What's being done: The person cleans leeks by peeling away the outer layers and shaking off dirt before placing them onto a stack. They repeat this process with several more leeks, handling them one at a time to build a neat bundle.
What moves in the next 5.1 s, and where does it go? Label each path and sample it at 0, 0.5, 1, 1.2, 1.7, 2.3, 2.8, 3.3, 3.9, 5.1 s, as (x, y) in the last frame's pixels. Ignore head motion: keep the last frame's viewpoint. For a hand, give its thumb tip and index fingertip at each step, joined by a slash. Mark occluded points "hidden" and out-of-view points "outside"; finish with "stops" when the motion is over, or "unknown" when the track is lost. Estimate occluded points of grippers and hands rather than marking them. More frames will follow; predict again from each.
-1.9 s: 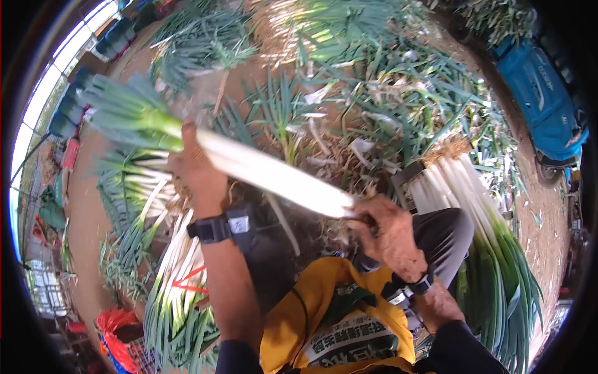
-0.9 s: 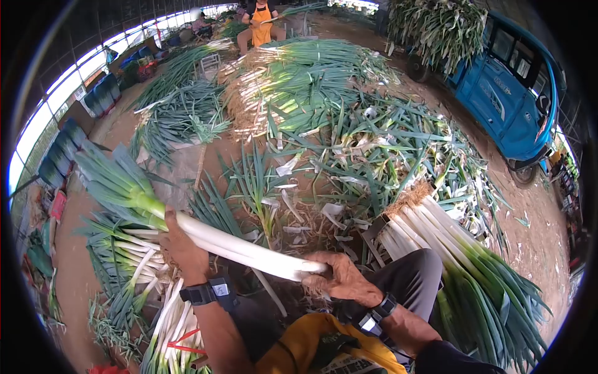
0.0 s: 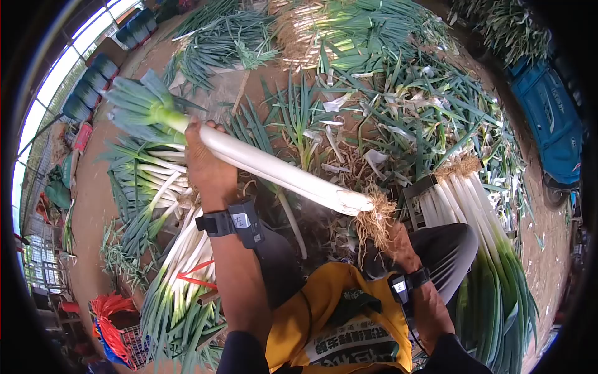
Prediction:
pair of peeled leeks: (222, 146) (211, 146) (222, 142) (223, 142) (220, 138) (339, 96) (401, 88) (252, 119) hidden (480, 287)
left hand: (195, 119)/(201, 120) (185, 126)/(191, 126) (198, 120)/(204, 123) (199, 119)/(207, 123) (199, 124)/(210, 123) (328, 123)/(320, 126) (390, 148)/(367, 125) (271, 155)/(304, 134) (242, 110)/(304, 76) (395, 166)/(392, 177)
right hand: (369, 230)/(368, 218) (367, 259)/(368, 244) (353, 206)/(355, 191) (359, 212)/(356, 202) (349, 263)/(343, 229) (465, 91)/(430, 85) (439, 77)/(416, 15) (334, 259)/(327, 186) (473, 168)/(492, 101) (470, 352)/(490, 337)

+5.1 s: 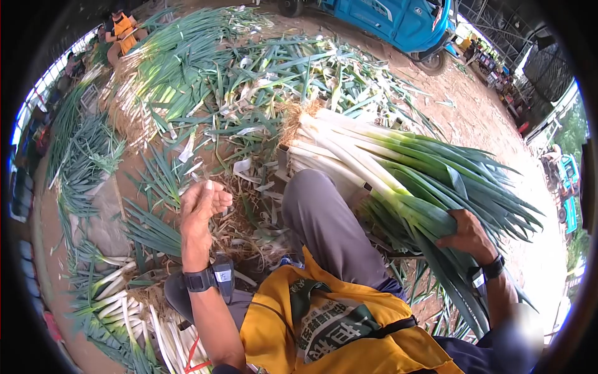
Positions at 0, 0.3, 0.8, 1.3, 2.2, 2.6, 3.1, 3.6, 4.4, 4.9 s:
pair of peeled leeks: (392, 192) (389, 185) (385, 181) (380, 180) (377, 178) (380, 186) (379, 186) (381, 184) (367, 187) (374, 180)
left hand: (208, 181)/(218, 188) (218, 184)/(227, 191) (286, 159)/(286, 162) (323, 161)/(324, 140) (324, 162)/(319, 137) (322, 160)/(316, 136) stops
right hand: (440, 244)/(449, 215) (432, 225)/(438, 202) (435, 213)/(437, 191) (436, 213)/(433, 195) (428, 211)/(426, 194) (425, 215)/(424, 195) (433, 264)/(452, 223) (471, 241)/(474, 215) (449, 248)/(463, 233) (466, 257)/(476, 236)

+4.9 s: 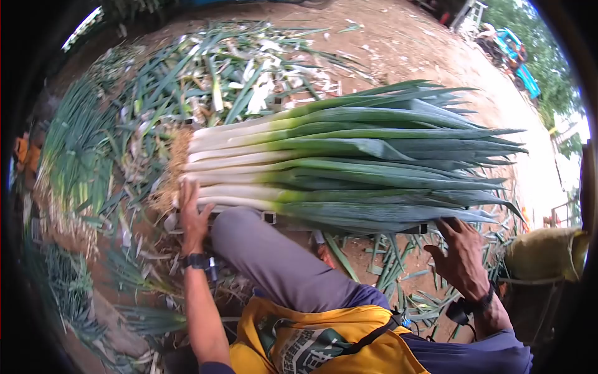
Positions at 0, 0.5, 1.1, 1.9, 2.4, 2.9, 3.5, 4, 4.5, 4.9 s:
single curved leek: (185, 321) (185, 321) (185, 321) (185, 321) (185, 321) (155, 317) (152, 324) (133, 317) (109, 333) (103, 300)
left hand: (213, 204)/(195, 181) (215, 204)/(197, 184) (217, 204)/(197, 186) (216, 205)/(195, 187) (148, 298)/(142, 294) (137, 359)/(125, 357) (128, 349)/(125, 349) (131, 337)/(121, 333) outside outside/(94, 358)
right hand: (430, 250)/(437, 220) (296, 219)/(279, 204) (272, 199)/(259, 188) (264, 178)/(243, 172) (173, 309)/(170, 309) (239, 324)/(238, 323) (172, 335)/(175, 329) outside/(177, 365) (151, 330)/(105, 318) (89, 311)/(73, 311)

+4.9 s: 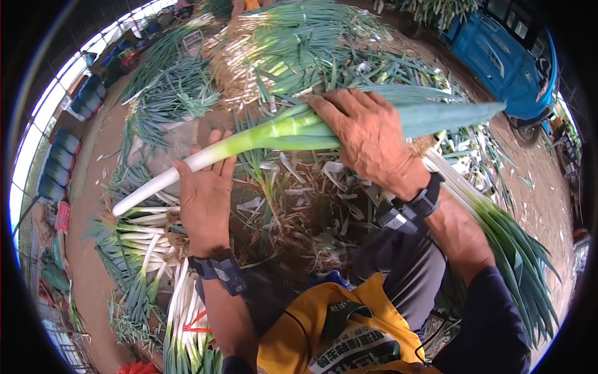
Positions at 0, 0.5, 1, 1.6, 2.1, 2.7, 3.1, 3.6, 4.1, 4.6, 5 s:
single curved leek: (262, 136) (476, 185) (475, 222) (471, 219) (468, 221) (474, 216) (472, 217) (479, 223) (483, 223) (476, 226) (472, 225)
left hand: (176, 161)/(201, 141) (358, 160)/(374, 169) (397, 182)/(397, 191) (425, 186)/(423, 183) (422, 190)/(425, 179) (423, 194)/(426, 175) (421, 196)/(423, 173) (421, 198)/(424, 177) stops
right hand: (336, 128)/(323, 103) (524, 220)/(520, 204) (496, 259)/(498, 241) (485, 255)/(493, 234) (476, 245)/(483, 237) (482, 243)/(482, 228) (477, 251)/(486, 228) (494, 252)/(496, 233) (490, 248)/(490, 227) (478, 251)/(479, 231) (476, 248)/(476, 229)

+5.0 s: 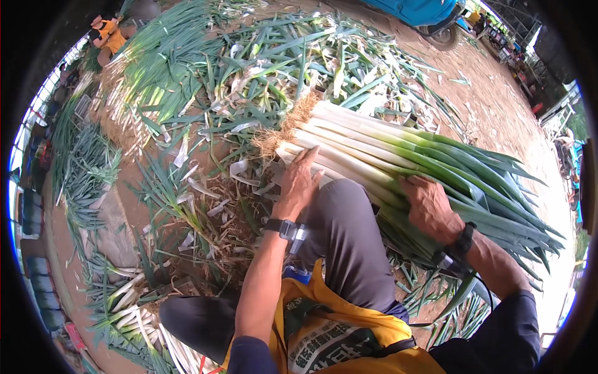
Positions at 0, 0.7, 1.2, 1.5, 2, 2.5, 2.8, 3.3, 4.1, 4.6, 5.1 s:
left hand: (322, 171)/(316, 145) (332, 162)/(331, 147) (330, 160)/(329, 147) (330, 161)/(329, 148) (328, 162)/(329, 149) (329, 162)/(329, 148) (329, 162)/(327, 149) (324, 163)/(324, 150) (325, 163)/(324, 149) (322, 164)/(321, 150) (329, 162)/(325, 148)
right hand: (413, 201)/(403, 179) (411, 201)/(400, 179) (426, 178)/(419, 162) (422, 190)/(410, 172) (420, 188)/(415, 174) (423, 189)/(423, 181) (423, 191)/(422, 186) (420, 196)/(422, 186) (411, 188)/(409, 181) (413, 189)/(414, 178) (415, 191)/(416, 179)

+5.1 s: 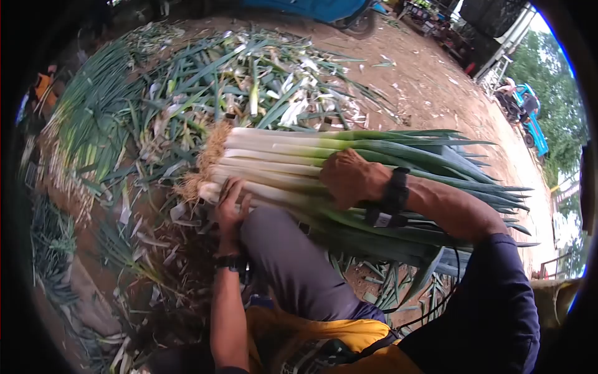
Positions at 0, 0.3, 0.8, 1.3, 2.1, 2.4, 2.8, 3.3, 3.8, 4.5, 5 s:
left hand: (248, 193)/(241, 180) (250, 193)/(241, 180) (248, 193)/(240, 180) (248, 190)/(237, 177) (253, 188)/(246, 176) (254, 186)/(243, 175) (253, 186)/(236, 168) (271, 191)/(254, 165) (268, 186)/(253, 165) (259, 177)/(246, 166) unknown
right hand: (341, 199)/(340, 187) (338, 197)/(337, 185) (322, 186)/(329, 173) (315, 183)/(330, 172) (326, 174)/(329, 157) (325, 190)/(330, 175) (310, 194)/(313, 174) (314, 212)/(306, 173) (338, 206)/(324, 181) (336, 210)/(334, 153) (335, 211)/(330, 154)

